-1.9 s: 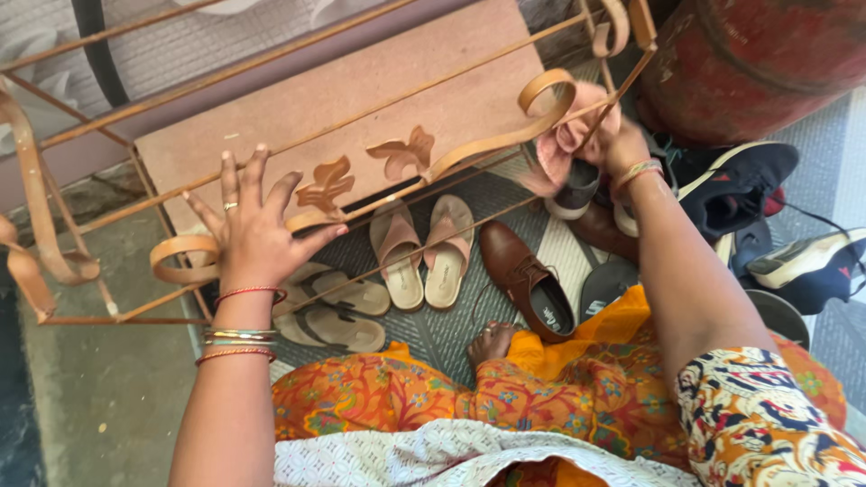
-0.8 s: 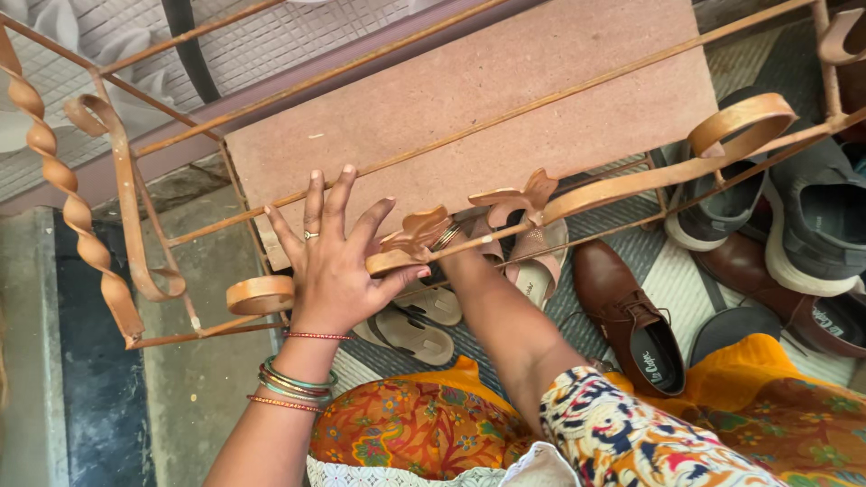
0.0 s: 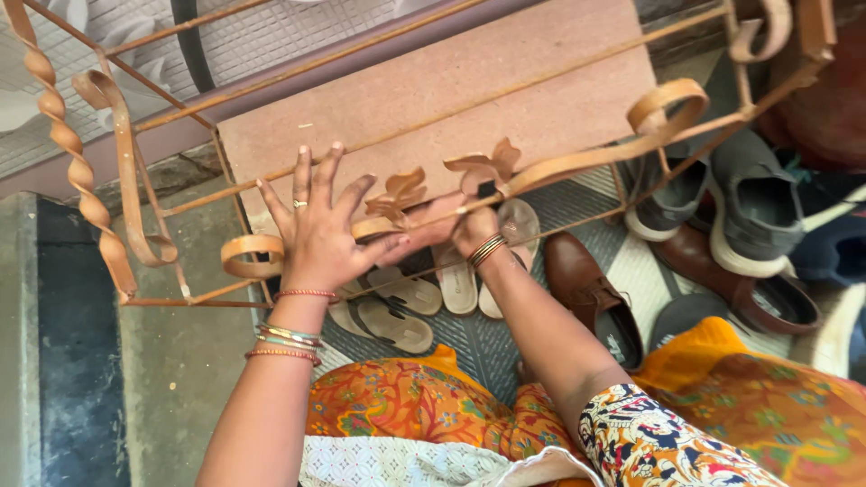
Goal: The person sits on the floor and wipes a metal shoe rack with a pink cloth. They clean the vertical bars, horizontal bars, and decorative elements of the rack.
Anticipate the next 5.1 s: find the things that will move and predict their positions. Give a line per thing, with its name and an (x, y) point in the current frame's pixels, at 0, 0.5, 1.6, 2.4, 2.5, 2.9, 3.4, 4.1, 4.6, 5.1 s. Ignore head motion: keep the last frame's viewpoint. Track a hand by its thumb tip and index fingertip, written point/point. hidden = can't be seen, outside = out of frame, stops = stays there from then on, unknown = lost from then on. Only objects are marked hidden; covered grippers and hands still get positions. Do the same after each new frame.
pink cloth: (426, 225) (598, 165) hidden (373, 317) (381, 302) (523, 248) (387, 290) (216, 204) (243, 183) (183, 314)
left hand: (403, 239)/(370, 181) (405, 237)/(370, 178) (410, 236)/(375, 177) (411, 237)/(377, 180) (411, 236)/(376, 182) (413, 235)/(372, 175) (398, 311)/(376, 273) (168, 184)/(181, 163) (232, 181)/(251, 175) (135, 299)/(153, 267)
right hand: (481, 181)/(465, 182) (557, 169)/(580, 154) (444, 257)/(445, 241) (382, 284)/(373, 270) (409, 267)/(413, 255) (558, 227)/(559, 219) (421, 283)/(410, 264) (386, 197)/(385, 172) (378, 191)/(375, 168) (381, 171)/(386, 157)

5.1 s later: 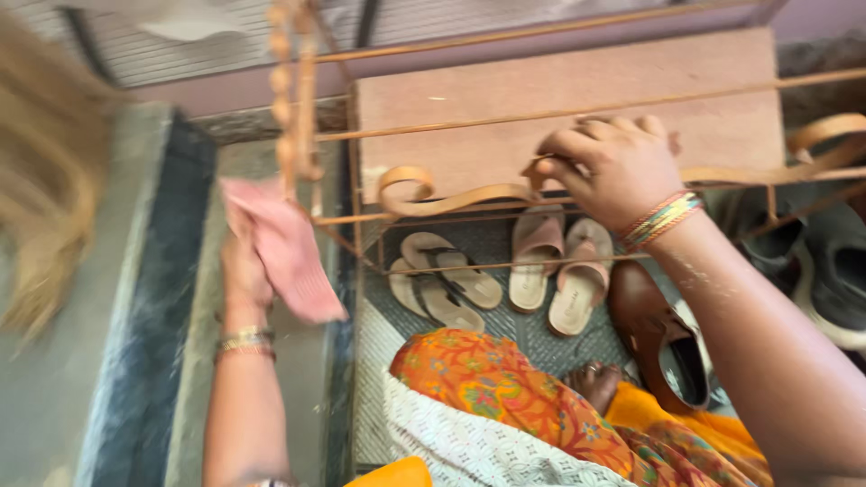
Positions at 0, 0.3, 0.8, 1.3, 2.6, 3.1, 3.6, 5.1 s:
pink cloth: (284, 246) (315, 108) (329, 220) (421, 213) (583, 278) (674, 296) (677, 230) (819, 234)
left hand: (253, 219)/(269, 194) (309, 99)/(285, 49) (338, 241)/(310, 214) (419, 241)/(408, 201) (576, 292)/(573, 265) (635, 286)/(674, 233) (731, 177)/(713, 140) (724, 165)/(662, 185)
right hand: (547, 166)/(553, 153) (549, 162)/(555, 153) (543, 163)/(550, 153) (545, 157)/(549, 149) (575, 156)/(558, 132) (715, 267)/(716, 252) (696, 225)/(705, 206) outside

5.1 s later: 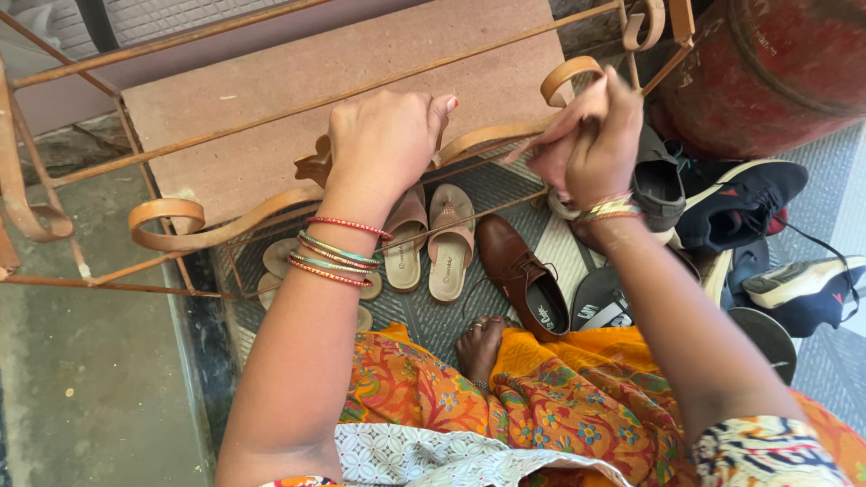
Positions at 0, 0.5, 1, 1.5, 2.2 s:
pink cloth: (566, 138) (679, 62) (705, 23) (695, 23) (698, 24)
right hand: (596, 123)/(604, 81) (686, 64)/(720, 28) outside (732, 4)/outside outside

